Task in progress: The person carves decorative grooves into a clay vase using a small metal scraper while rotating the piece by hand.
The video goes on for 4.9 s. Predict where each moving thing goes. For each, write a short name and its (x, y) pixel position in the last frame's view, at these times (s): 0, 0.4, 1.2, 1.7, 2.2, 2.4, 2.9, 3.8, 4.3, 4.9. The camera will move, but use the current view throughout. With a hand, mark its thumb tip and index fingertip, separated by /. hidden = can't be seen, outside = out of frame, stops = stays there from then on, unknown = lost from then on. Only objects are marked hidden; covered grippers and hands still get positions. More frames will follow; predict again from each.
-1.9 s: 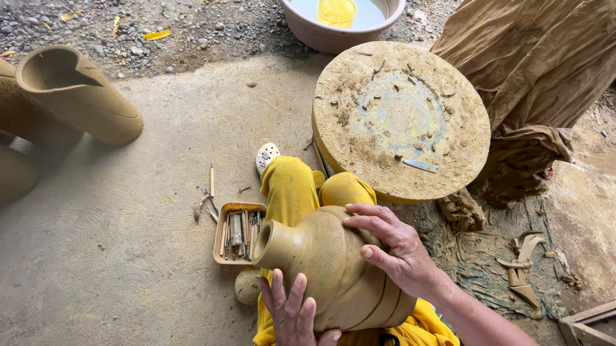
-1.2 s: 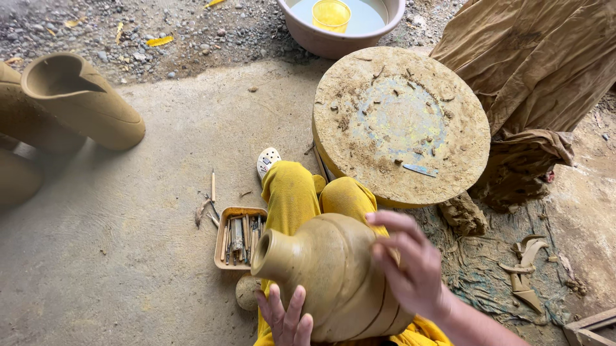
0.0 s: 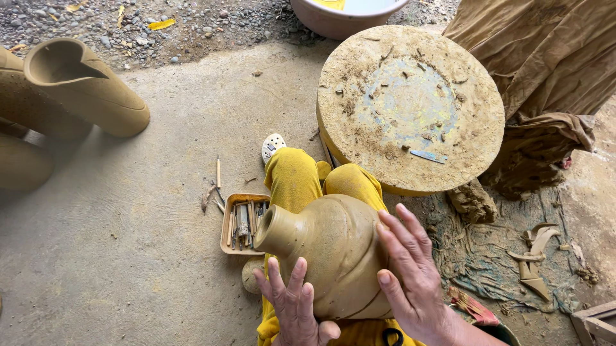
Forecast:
grooved clay vase: (335, 257) (335, 253) (342, 257) (344, 274) (342, 272) (338, 265) (345, 269) (346, 270) (348, 260) (348, 260)
small metal scraper: (427, 156) (427, 156) (427, 156) (427, 156) (427, 156) (427, 156) (427, 156) (424, 158) (422, 157) (440, 164)
left hand: (332, 334)/(307, 282) (332, 328)/(308, 274) (317, 334)/(302, 286) (315, 320)/(307, 308) (313, 329)/(309, 301) (312, 328)/(308, 302) (325, 321)/(322, 298) (320, 328)/(315, 317) (311, 337)/(306, 339) (337, 334)/(336, 315)
right hand: (382, 270)/(381, 227) (346, 308)/(348, 262) (346, 342)/(331, 300) (368, 248)/(334, 214) (364, 267)/(330, 230) (356, 330)/(334, 279) (391, 250)/(361, 223) (425, 173)/(425, 162) (434, 159)/(431, 159) (445, 178)/(438, 169)

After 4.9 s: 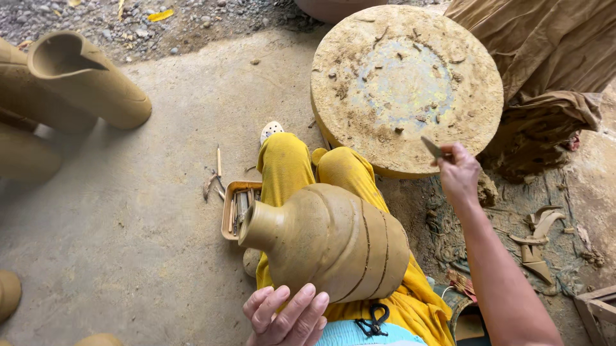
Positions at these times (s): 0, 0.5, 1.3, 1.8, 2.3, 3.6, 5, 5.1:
grooved clay vase: (329, 242) (329, 242) (332, 242) (335, 238) (334, 236) (334, 233) stops
small metal scraper: (435, 149) (390, 287) (386, 215) (382, 211) (380, 208) (382, 216) (385, 222) (385, 222)
left hand: (321, 313)/(320, 296) (380, 292)/(362, 283) (336, 298)/(323, 266) (340, 282)/(328, 256) (341, 279)/(336, 258) (345, 274)/(339, 253) (347, 266)/(341, 244) (347, 266)/(342, 245)
right hand: (441, 163)/(433, 154) (405, 282)/(403, 272) (386, 223)/(374, 211) (379, 213)/(372, 205) (378, 211)/(371, 203) (383, 221)/(377, 213) (386, 228)/(380, 219) (386, 229)/(380, 219)

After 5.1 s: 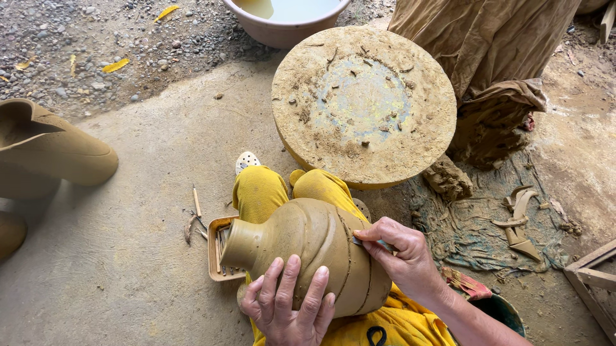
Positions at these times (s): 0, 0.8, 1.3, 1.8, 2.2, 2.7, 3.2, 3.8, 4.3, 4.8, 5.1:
grooved clay vase: (312, 258) (311, 256) (312, 254) (311, 251) (313, 247) (313, 245) (306, 260) (311, 277) (315, 289) stops
small metal scraper: (361, 240) (360, 246) (361, 249) (362, 249) (362, 250) (356, 256) (355, 255) (400, 237) (376, 237) (351, 237) (345, 235)
left hand: (331, 292)/(323, 271) (329, 286)/(321, 263) (332, 280)/(322, 256) (332, 274)/(323, 250) (334, 266)/(324, 242) (333, 257)/(322, 232) (327, 299)/(314, 269) (292, 341)/(292, 320) (303, 323)/(273, 280) (327, 320)/(302, 267) (324, 320)/(302, 273)
right hand: (365, 245)/(358, 237) (366, 250)/(358, 240) (366, 254)/(360, 243) (368, 254)/(360, 242) (371, 256)/(361, 241) (367, 264)/(358, 248) (338, 290)/(355, 243) (379, 220)/(363, 216) (357, 215)/(346, 205) (353, 235)/(346, 229) (347, 235)/(348, 232)

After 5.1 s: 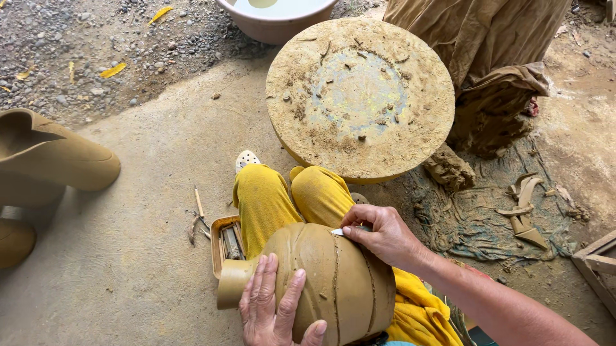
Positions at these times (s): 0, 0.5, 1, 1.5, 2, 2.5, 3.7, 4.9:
grooved clay vase: (313, 283) (311, 280) (311, 277) (310, 276) (309, 276) (309, 275) (310, 273) (311, 270)
small metal scraper: (342, 232) (351, 241) (357, 246) (360, 249) (361, 253) (361, 258) (359, 264) (357, 283)
left hand: (322, 317)/(299, 271) (323, 298)/(301, 260) (326, 290)/(306, 254) (327, 286)/(307, 250) (328, 284)/(309, 249) (328, 282)/(311, 246) (329, 274)/(312, 237) (328, 265)/(309, 230)
right hand: (344, 231)/(344, 228) (351, 240)/(352, 238) (353, 246)/(354, 242) (357, 250)/(358, 247) (358, 255)/(361, 252) (358, 261)/(359, 254) (359, 266)/(360, 260) (364, 285)/(364, 278)

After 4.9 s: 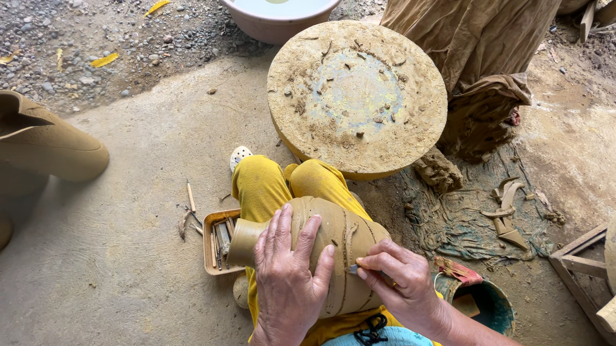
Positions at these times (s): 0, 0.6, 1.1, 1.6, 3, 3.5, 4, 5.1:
grooved clay vase: (314, 255) (315, 258) (314, 268) (323, 260) (318, 251) (318, 250) (318, 248) (317, 242)
small metal scraper: (356, 269) (351, 229) (347, 204) hidden (354, 222) (359, 225) (362, 230) (364, 238)
left hand: (330, 250)/(313, 216) outside/(296, 299) (330, 309)/(298, 257) (342, 303)/(316, 248) (337, 267)/(328, 237) (336, 263)/(330, 234) (338, 261)/(332, 231) (339, 249)/(332, 217)
right hand: (363, 272)/(364, 264) (379, 204)/(369, 202) (349, 203)/(343, 213) (371, 209)/(360, 203) (354, 221)/(353, 221) (358, 224)/(357, 223) (361, 229)/(360, 227) (363, 239)/(367, 237)

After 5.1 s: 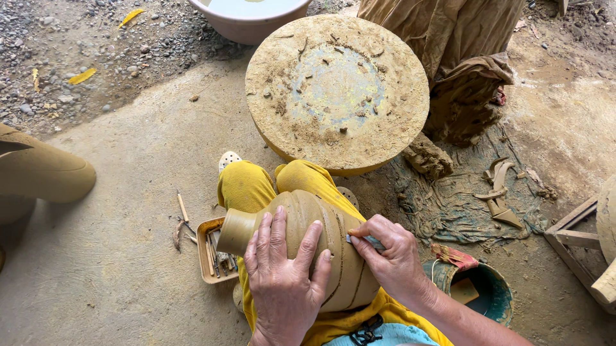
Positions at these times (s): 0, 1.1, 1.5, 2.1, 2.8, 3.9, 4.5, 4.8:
grooved clay vase: (303, 249) (305, 243) (305, 243) (302, 255) (302, 262) stops
small metal scraper: (353, 239) (355, 244) (353, 249) (342, 235) (380, 208) (334, 223) (342, 226) (345, 229)
left hand: (326, 254)/(317, 222) (327, 238)/(317, 209) (326, 236)/(316, 206) (324, 274)/(307, 233) (318, 327)/(275, 265) (332, 302)/(307, 260) (329, 288)/(310, 253) (331, 284)/(313, 248)
right hand: (352, 240)/(355, 238) (356, 246)/(358, 241) (357, 252)/(359, 248) (338, 267)/(338, 220) (363, 200)/(347, 207) (335, 219)/(341, 216) (339, 223)/(347, 223) (343, 223)/(350, 225)

